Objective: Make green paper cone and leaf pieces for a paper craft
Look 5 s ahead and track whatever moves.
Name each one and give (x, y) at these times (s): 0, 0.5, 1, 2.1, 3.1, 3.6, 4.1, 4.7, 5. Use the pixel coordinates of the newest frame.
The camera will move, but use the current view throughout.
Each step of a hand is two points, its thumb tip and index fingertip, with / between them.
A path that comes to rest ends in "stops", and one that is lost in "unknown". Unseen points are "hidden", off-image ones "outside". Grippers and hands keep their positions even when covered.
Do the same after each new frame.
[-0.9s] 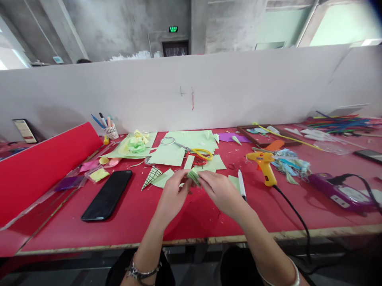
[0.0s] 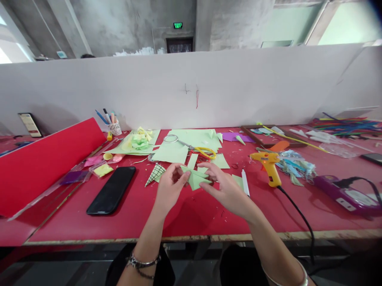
small light green paper cone piece: (195, 179) (199, 182) (200, 188) (198, 189) (197, 196) (196, 201) stops
yellow hot glue gun: (269, 164) (269, 164) (269, 164) (276, 153) (254, 160) (238, 178) (227, 187) stops
left hand: (191, 172)/(188, 171) (191, 178)/(194, 178) (202, 185)/(197, 194) (198, 189)/(197, 183) (197, 205)/(200, 199) (184, 207)/(195, 204) stops
right hand: (203, 181)/(197, 169) (207, 179)/(203, 176) (207, 183)/(202, 181) (272, 166)/(274, 166) (256, 167)/(257, 173) (232, 190)/(247, 191) (228, 199)/(242, 198) (232, 197)/(242, 198) (231, 197)/(241, 197)

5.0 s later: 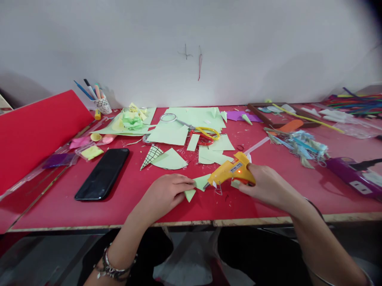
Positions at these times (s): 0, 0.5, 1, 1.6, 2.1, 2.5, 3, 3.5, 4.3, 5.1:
yellow hot glue gun: (233, 170) (234, 170) (238, 166) (239, 164) (241, 163) (271, 145) (286, 150) stops
left hand: (183, 192)/(196, 189) (182, 192)/(196, 189) (182, 192)/(196, 189) (182, 192)/(196, 190) (181, 192)/(196, 190) (182, 192)/(197, 189) (190, 184)/(191, 186) (197, 177)/(192, 186) (198, 177)/(195, 187) (197, 192)/(198, 182)
right hand: (236, 181)/(248, 181) (236, 180)/(250, 181) (245, 177)/(252, 178) (248, 175)/(252, 176) (248, 174)/(253, 174) (263, 158)/(273, 155) (292, 160)/(302, 169) (270, 176)/(273, 178) (226, 172)/(217, 167) (198, 175)/(201, 177)

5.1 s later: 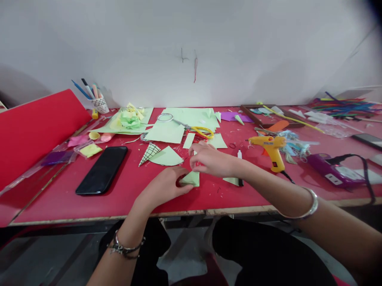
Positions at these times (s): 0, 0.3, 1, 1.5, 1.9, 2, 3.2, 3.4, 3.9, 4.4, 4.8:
small light green paper cone piece: (192, 179) (193, 178) (192, 180) (192, 178) (192, 177) (192, 177) (191, 166) (192, 162) (197, 159) (201, 164) (203, 157)
left hand: (192, 185)/(193, 177) (187, 187)/(189, 170) (189, 186)/(188, 177) (189, 185)/(188, 178) (189, 184)/(188, 178) (189, 183)/(188, 178) (192, 172)/(189, 170) (191, 170)/(189, 165) (197, 166)/(195, 157) (199, 159)/(201, 165) (202, 157)/(202, 163)
right hand: (192, 169)/(195, 172) (195, 165)/(199, 171) (190, 167)/(197, 173) (195, 160)/(193, 157) (202, 190)/(200, 159) (202, 189)/(202, 158) (199, 175)/(197, 173) (195, 170)/(191, 176) (202, 160)/(205, 174) (203, 162)/(207, 172) (203, 163)/(207, 171)

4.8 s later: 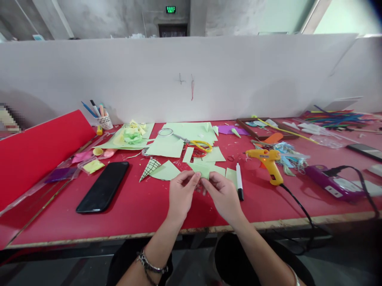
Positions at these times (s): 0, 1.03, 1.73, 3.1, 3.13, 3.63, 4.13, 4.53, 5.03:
small light green paper cone piece: (202, 172) (202, 171) (206, 175) (205, 180) (205, 180) (209, 185) (209, 186) (207, 184) (203, 180)
left hand: (201, 173)/(201, 178) (202, 174)/(201, 176) (203, 176)/(204, 179) (198, 183)/(201, 183) (198, 184)/(201, 183) (206, 185)/(204, 191) (207, 186)/(201, 195) (204, 183)/(199, 192) (202, 179)/(197, 190)
right hand: (202, 178)/(206, 186) (207, 180)/(203, 181) (211, 179)/(209, 175) (210, 183)/(209, 180) (210, 183)/(209, 180) (212, 181)/(214, 182) (213, 178)/(215, 182) (210, 180)/(213, 185) (218, 174)/(213, 174)

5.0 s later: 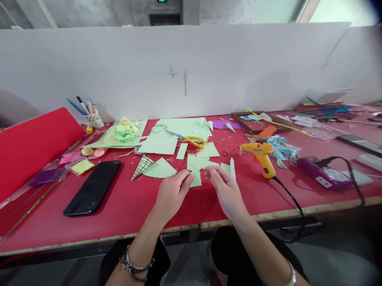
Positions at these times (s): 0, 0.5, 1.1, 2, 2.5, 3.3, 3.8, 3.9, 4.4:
small light green paper cone piece: (195, 177) (191, 169) (192, 175) (190, 175) (189, 175) (191, 180) (191, 181) (191, 181) (182, 172)
left hand: (193, 176)/(189, 187) (190, 172)/(190, 182) (190, 178)/(187, 188) (188, 176)/(185, 187) (187, 177)/(185, 186) (189, 177)/(185, 187) (189, 177)/(184, 187) (188, 176)/(184, 187) (180, 170)/(174, 183)
right hand: (210, 171)/(206, 170) (211, 170)/(208, 170) (205, 174)/(209, 179) (204, 177)/(208, 179) (208, 172)/(203, 179) (206, 174)/(201, 175) (199, 181)/(197, 186) (198, 182)/(198, 186) (217, 169)/(218, 175)

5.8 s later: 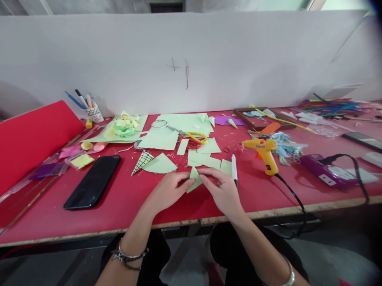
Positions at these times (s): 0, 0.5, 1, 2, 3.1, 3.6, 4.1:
left hand: (195, 179)/(193, 189) (194, 177)/(192, 181) (193, 176)/(192, 178) (191, 174)/(191, 174) (194, 175)/(193, 179) (190, 173)/(189, 176) (188, 171)/(187, 174)
right hand: (201, 176)/(197, 172) (200, 177)/(196, 176) (201, 176)/(197, 176) (201, 175)/(199, 178) (200, 178)/(195, 175) (203, 176)/(205, 175) (204, 174)/(204, 177)

